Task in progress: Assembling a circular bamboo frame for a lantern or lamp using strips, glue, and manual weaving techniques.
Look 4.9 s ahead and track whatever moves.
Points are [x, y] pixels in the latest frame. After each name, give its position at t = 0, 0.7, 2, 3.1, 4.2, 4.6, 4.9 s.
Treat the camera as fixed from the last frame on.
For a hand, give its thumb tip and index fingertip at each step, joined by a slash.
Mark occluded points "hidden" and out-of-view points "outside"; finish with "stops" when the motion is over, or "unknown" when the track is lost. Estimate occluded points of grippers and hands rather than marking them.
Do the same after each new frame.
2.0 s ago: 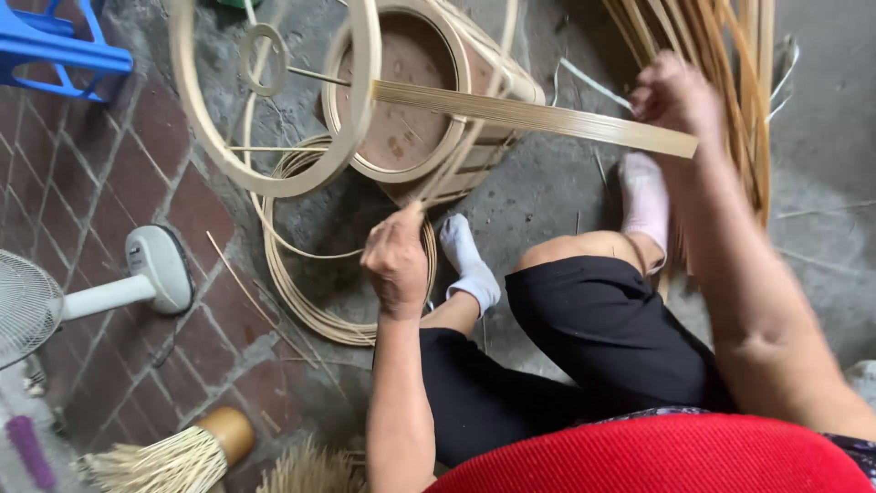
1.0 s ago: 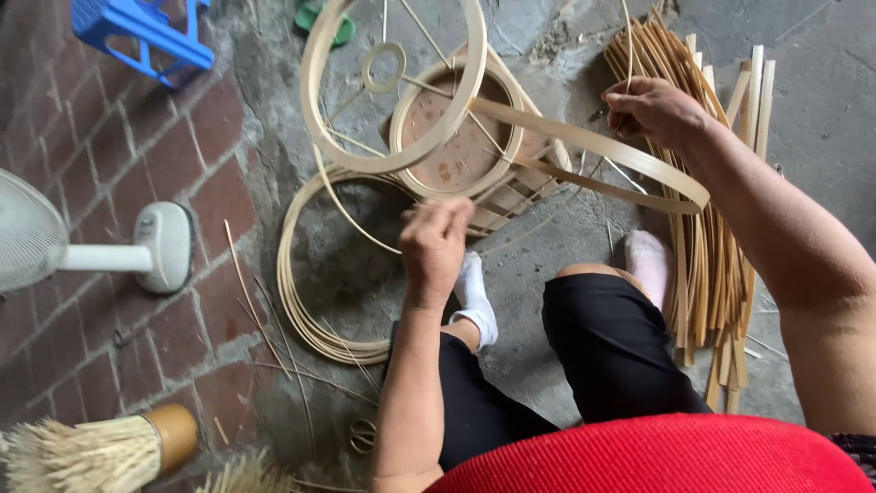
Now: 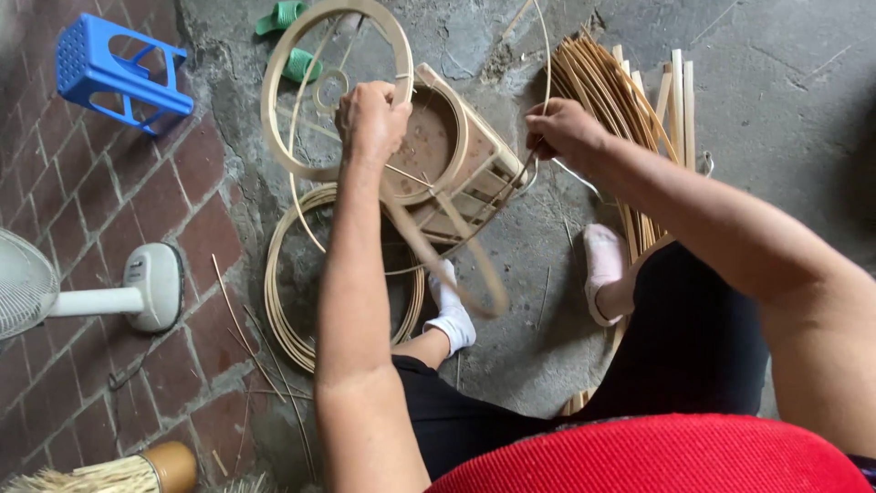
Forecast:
circular bamboo lamp frame: [359, 116] [387, 111] [397, 112] [415, 86] stops
thin rattan strand: [479, 230] [448, 266] [452, 263] [496, 175] [478, 177] [462, 175] [466, 163]
wide flat bamboo strip: hidden hidden hidden hidden [796, 120] [730, 174] [686, 145]
left hand: [406, 103]/[395, 105] [392, 165]/[393, 144] [393, 175]/[398, 149] [485, 202]/[487, 193] [476, 180]/[475, 179] [464, 178]/[463, 176] [463, 172]/[462, 166]
right hand: [528, 117]/[524, 124] [503, 189]/[502, 188] [496, 202]/[495, 204] unknown

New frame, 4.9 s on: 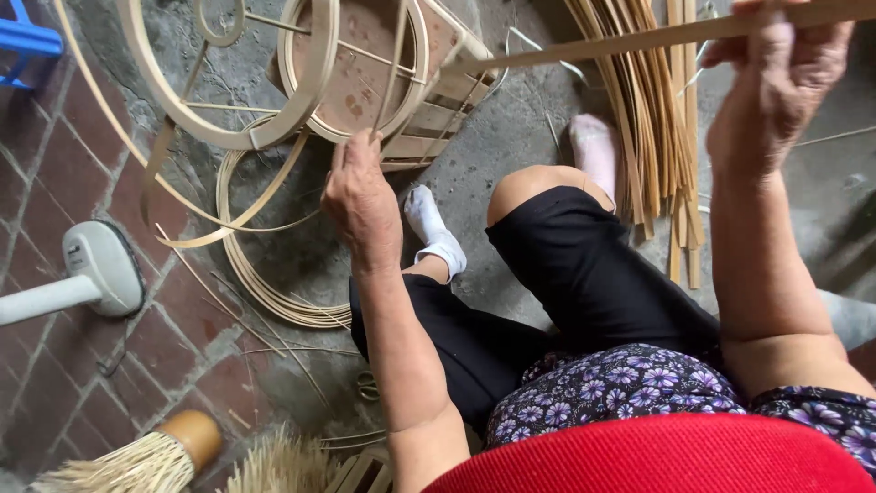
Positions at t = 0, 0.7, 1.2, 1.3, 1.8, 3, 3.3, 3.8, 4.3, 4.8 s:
circular bamboo lamp frame: [281, 34] [287, 25] [292, 10] [291, 6] outside outside [303, 12] [258, 101] [261, 57] [255, 39]
thin rattan strand: [376, 130] [374, 106] [364, 97] [365, 96] [375, 89] [369, 92] [378, 98] [349, 122] [365, 127] [365, 123]
wide flat bamboo strip: [671, 37] [630, 56] [629, 73] [634, 79] [655, 104] [650, 103] [642, 77] [612, 81] [572, 87] [588, 87]
left hand: [376, 143]/[373, 134] [377, 123]/[382, 100] [369, 113]/[377, 98] [370, 111]/[376, 95] [378, 100]/[382, 77] [377, 105]/[381, 86] [371, 120]/[377, 98] [339, 128]/[344, 122] [344, 145]/[347, 135] [351, 147]/[349, 135]
right hand: [790, 18]/[782, 11] [618, 43]/[612, 34] [602, 60]/[596, 48] [600, 64]/[594, 52] [577, 77]/[575, 66] [566, 73]/[565, 61] [585, 70]/[587, 48] unknown

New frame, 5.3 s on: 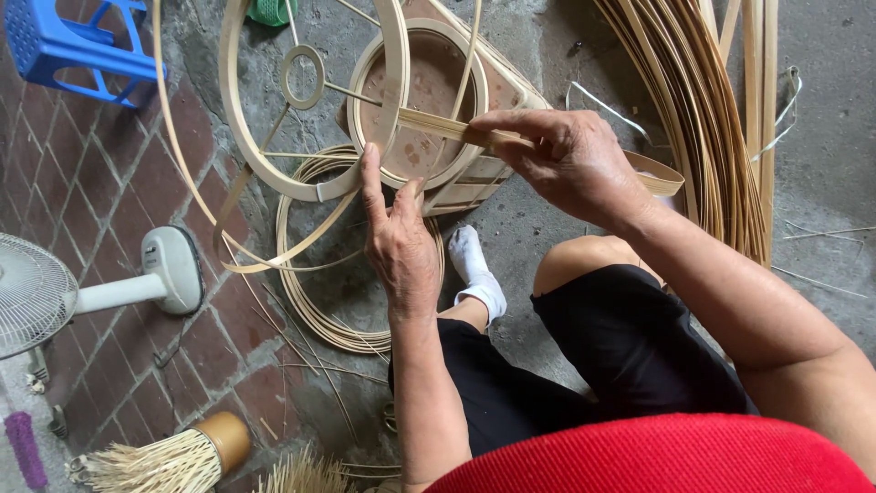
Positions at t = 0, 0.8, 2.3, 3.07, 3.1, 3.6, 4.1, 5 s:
circular bamboo lamp frame: [350, 93] [352, 96] [273, 90] [273, 90] [273, 90] [280, 95] [283, 98] [308, 88]
thin rattan strand: [431, 167] [437, 174] [421, 262] [466, 214] [465, 214] [463, 206] [454, 209] [465, 213]
wide flat bamboo strip: [657, 178] [649, 181] [562, 107] stops
left hand: [411, 197]/[416, 179] [417, 200]/[421, 184] [489, 226]/[496, 220] [384, 175]/[376, 175] [379, 175]/[370, 174] [362, 143]/[308, 117] [352, 137]/[324, 109] [346, 154]/[332, 126]
right hand: [494, 147]/[475, 126] [475, 153]/[456, 128] [571, 48]/[582, 52] [562, 51]/[565, 64] [563, 52]/[566, 64] [568, 54]/[580, 54] [591, 34]/[604, 32] [596, 32]/[595, 16]

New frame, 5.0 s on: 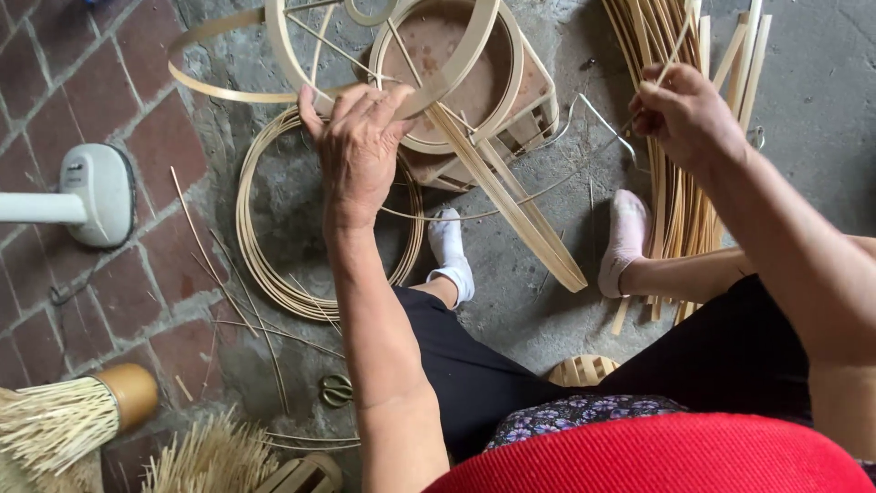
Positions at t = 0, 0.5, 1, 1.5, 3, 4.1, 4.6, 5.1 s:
circular bamboo lamp frame: [404, 38] outside stops
thin rattan strand: [513, 205] [525, 196] [538, 181] [534, 190] [519, 196] hidden outside [450, 106]
wide flat bamboo strip: [520, 219] [520, 219] [514, 191] [504, 220] [501, 120] stops
left hand: [411, 117]/[409, 85] [450, 156]/[459, 168] [501, 164]/[514, 175] [487, 176]/[503, 190] [478, 191]/[473, 187] unknown
right hand: [642, 87]/[638, 75] [654, 83]/[649, 71] [649, 76]/[643, 64] [654, 84]/[648, 70] [666, 86]/[662, 71] outside outside [719, 18]/outside

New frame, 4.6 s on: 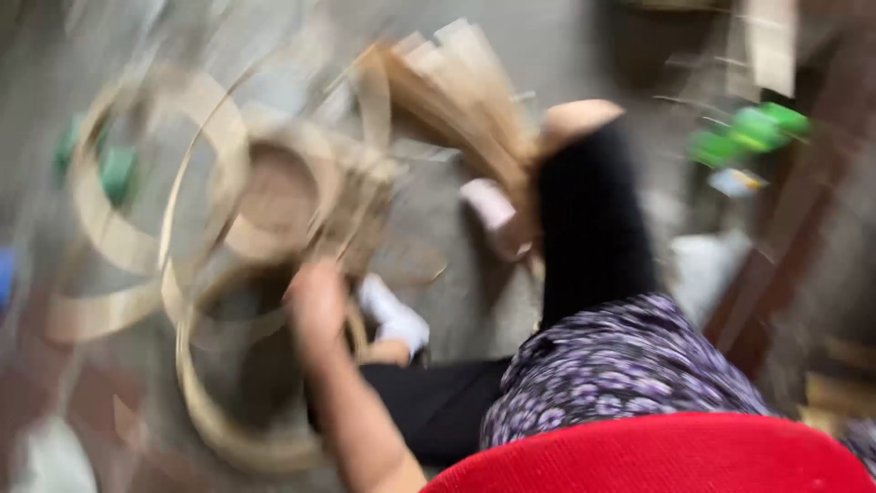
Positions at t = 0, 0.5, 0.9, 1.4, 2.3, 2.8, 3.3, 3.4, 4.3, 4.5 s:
thin rattan strand: [185, 171] [358, 257] [357, 259] [359, 257] [367, 256] [391, 267] [420, 285] [422, 282] [337, 293] [335, 295]
white glue bottle with red cap: [833, 98] [438, 109] [260, 196] [223, 201] [185, 226] [271, 155] [316, 173] [316, 177] [304, 180] [300, 184]
left hand: [329, 278]/[331, 282] [347, 264]/[355, 269] [342, 269]/[352, 277] [345, 270]/[352, 276] [355, 278]/[356, 277] [379, 282]/[382, 291] [409, 298]/[410, 295] [410, 298]/[413, 297] [364, 294]/[363, 296] [298, 286]/[321, 270]
right hand: [751, 57]/[812, 1] [446, 124]/[436, 80] [308, 196]/[280, 166] [275, 193]/[242, 178] [239, 197]/[213, 199] [304, 167]/[289, 136] [338, 155]/[330, 146] [338, 159]/[329, 151] [334, 163]/[325, 161] [332, 167]/[326, 165]

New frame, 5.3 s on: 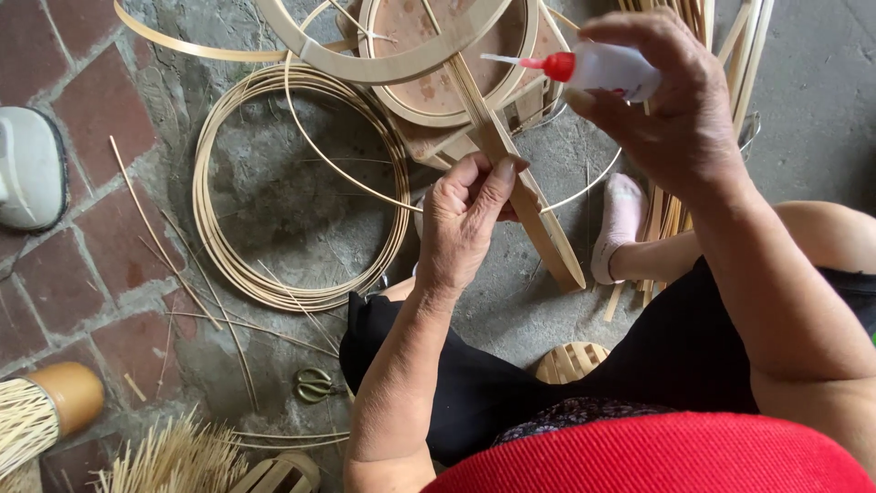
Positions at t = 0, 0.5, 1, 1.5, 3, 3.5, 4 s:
wide flat bamboo strip: [523, 189] [519, 183] [520, 184] [525, 190] [516, 159] stops
white glue bottle with red cap: [609, 70] [564, 47] [541, 44] [546, 54] outside hidden hidden
right hand: [578, 95]/[596, 36] [564, 76]/[566, 41] [562, 74]/[537, 46] [545, 92]/[526, 63] outside unknown

